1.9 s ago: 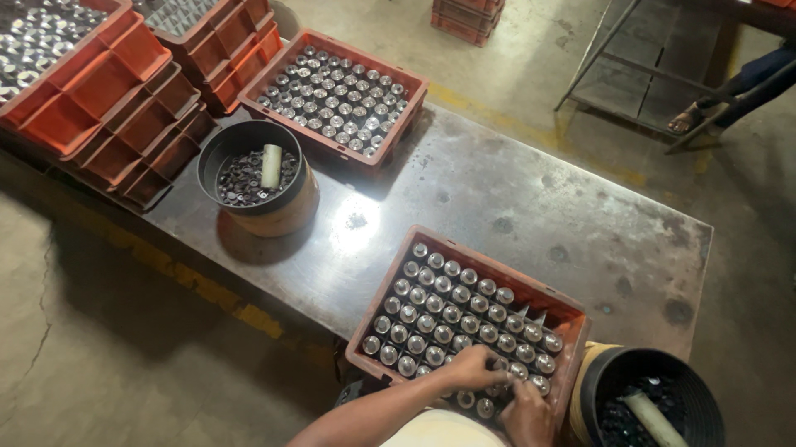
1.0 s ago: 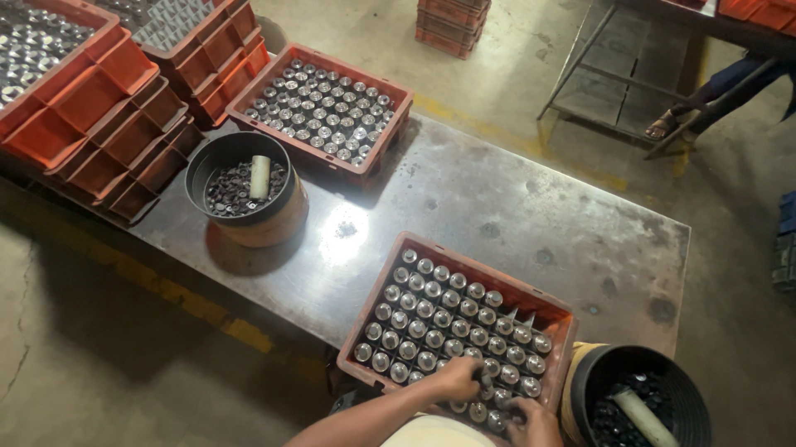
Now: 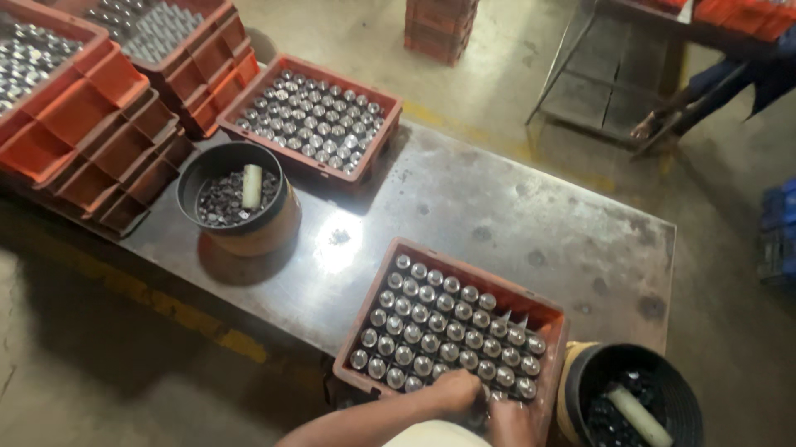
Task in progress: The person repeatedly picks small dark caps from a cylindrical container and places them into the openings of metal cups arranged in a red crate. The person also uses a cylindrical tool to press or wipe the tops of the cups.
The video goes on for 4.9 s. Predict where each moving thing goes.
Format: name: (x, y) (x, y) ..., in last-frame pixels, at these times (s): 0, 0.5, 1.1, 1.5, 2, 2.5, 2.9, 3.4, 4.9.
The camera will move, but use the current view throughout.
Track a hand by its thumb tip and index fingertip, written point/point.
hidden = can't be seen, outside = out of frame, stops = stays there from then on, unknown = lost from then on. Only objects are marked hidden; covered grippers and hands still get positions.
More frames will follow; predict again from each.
handful of small dark caps: hidden hidden hidden hidden hidden (566, 381) (501, 376) (509, 418) hidden
left hand: (473, 418)/(478, 405) (474, 422)/(475, 407) (475, 414)/(476, 398) (479, 414)/(479, 402) (494, 420)/(495, 405) (512, 372)/(515, 398) (497, 376)/(504, 381) (478, 393)/(474, 390) (513, 355)/(516, 346)
right hand: (490, 413)/(491, 403) (577, 395)/(589, 386) (575, 398)/(583, 380) (575, 396)/(581, 380) (611, 401)/(615, 397) (549, 389)/(551, 380) (504, 384)/(499, 373) (508, 423)/(506, 413) (501, 402)/(505, 391)

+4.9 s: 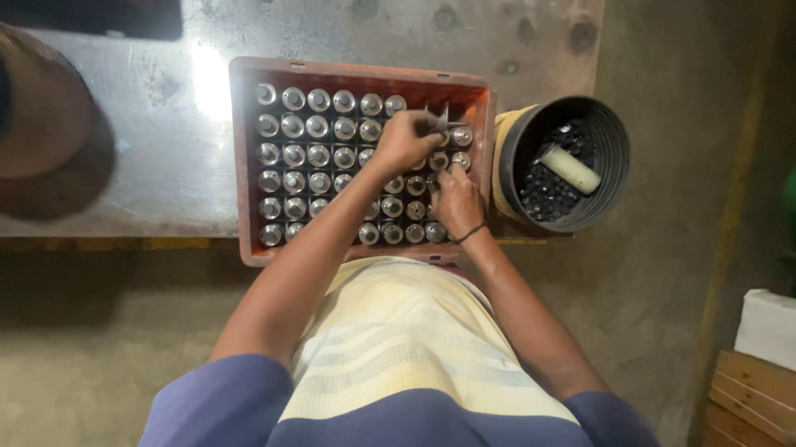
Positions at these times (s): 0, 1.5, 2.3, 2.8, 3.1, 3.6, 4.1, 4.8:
left hand: (438, 140)/(439, 128) (418, 242)/(419, 219) (416, 230)/(416, 226) (445, 194)/(455, 208) (446, 192)/(441, 187) (466, 155)/(459, 148) (458, 142)/(458, 142) (456, 131)/(447, 119)
right hand: (437, 191)/(439, 178) (461, 208)/(463, 199) (529, 175)/(536, 163) (445, 232)/(446, 206) (458, 219)/(458, 206) (466, 190)/(462, 187) (454, 184)/(454, 177) (508, 191)/(512, 180)

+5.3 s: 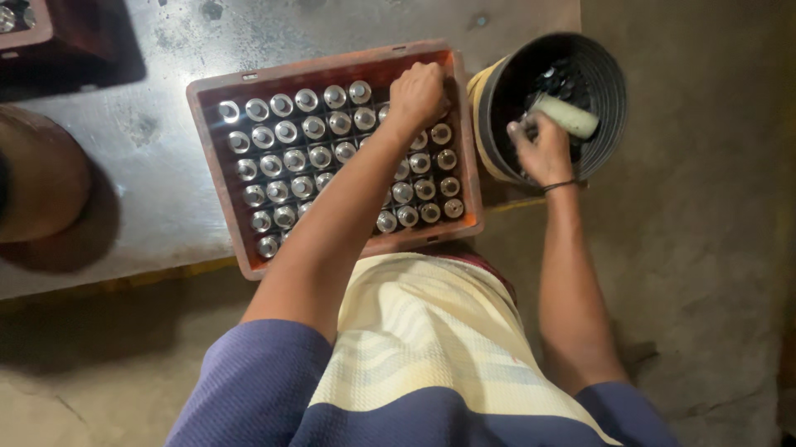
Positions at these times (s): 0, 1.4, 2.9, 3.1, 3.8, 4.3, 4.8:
cream cylindrical pressing tool: (566, 117) (566, 117) (526, 221) (473, 212) (429, 198) (483, 165) (457, 157)
left hand: (443, 99)/(435, 82) (233, 167)/(201, 152) (256, 157)/(237, 160) (257, 158)/(236, 160) (261, 158)/(239, 159) (265, 158)/(243, 159) (265, 156)/(244, 154)
right hand: (511, 127)/(522, 130) (461, 214)/(465, 209) (519, 214)/(564, 190) (469, 208)/(480, 191) (445, 194)/(444, 191) (490, 164)/(488, 164) (487, 139)/(484, 136)

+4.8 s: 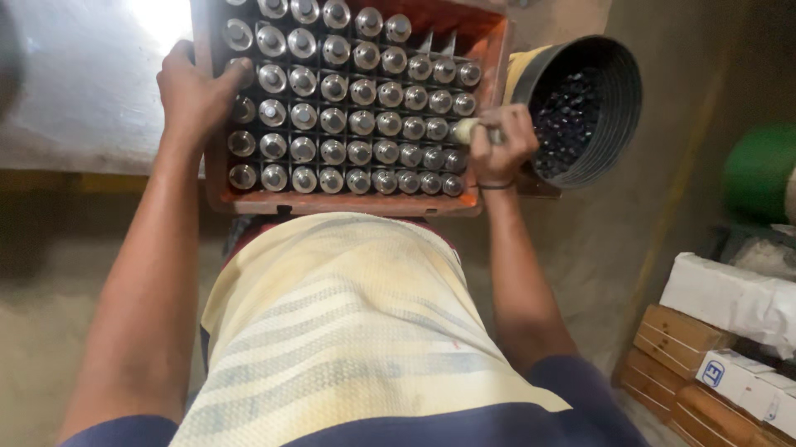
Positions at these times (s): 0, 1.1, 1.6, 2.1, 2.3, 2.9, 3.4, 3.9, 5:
cream cylindrical pressing tool: (476, 132) (514, 65) (459, 55) (512, 37) (471, 49) (468, 42) (432, 2) (453, 77) (438, 133)
right hand: (503, 123)/(503, 119) (525, 55)/(525, 55) (486, 22)/(491, 18) (487, 44)/(538, 5) (470, 49)/(508, 10) (446, 51)/(493, 10) (409, 17)/outside (432, 86)/(473, 51) (412, 144)/(444, 116)

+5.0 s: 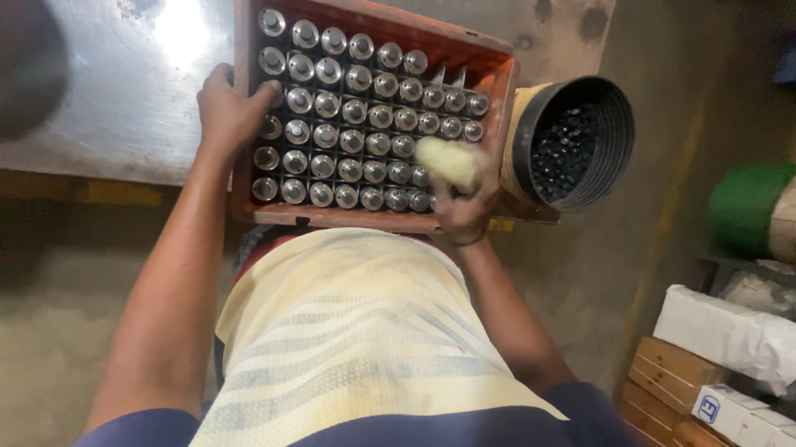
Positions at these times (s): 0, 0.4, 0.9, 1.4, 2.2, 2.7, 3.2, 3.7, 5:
cream cylindrical pressing tool: (450, 161) (448, 179) (424, 204) (445, 209) (398, 189) (375, 187) (408, 135) (384, 98) (412, 37)
right hand: (424, 170)/(456, 146) (435, 189)/(463, 166) (414, 218)/(449, 197) (430, 214)/(465, 195) (379, 203)/(400, 182) (353, 205)/(366, 174) (384, 147)/(409, 122) (371, 114)/(394, 78) (403, 26)/outside

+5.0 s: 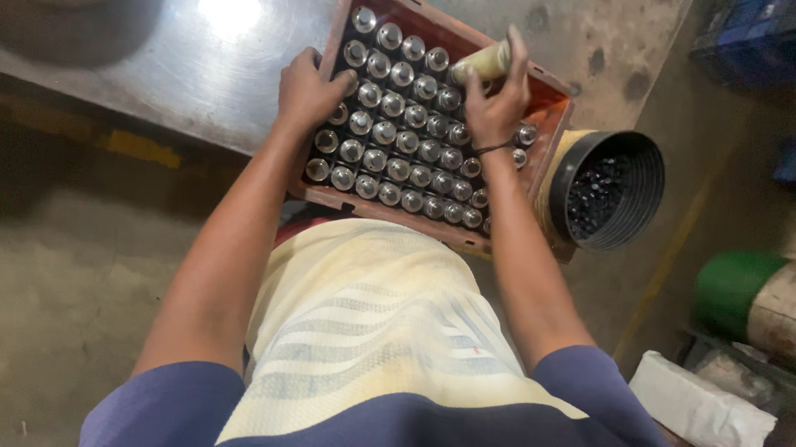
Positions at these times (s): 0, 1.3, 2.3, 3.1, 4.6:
cream cylindrical pressing tool: (483, 65) (381, 97) (413, 132) (366, 178) (327, 166)
left hand: (351, 77)/(322, 69) (329, 37)/(325, 70) (338, 39)/(328, 70) (340, 35)/(330, 62) (345, 25)/(356, 46)
right hand: (475, 52)/(528, 12) (379, 98)/(394, 59) (389, 150)/(415, 118) (365, 203)/(359, 173) (334, 181)/(329, 145)

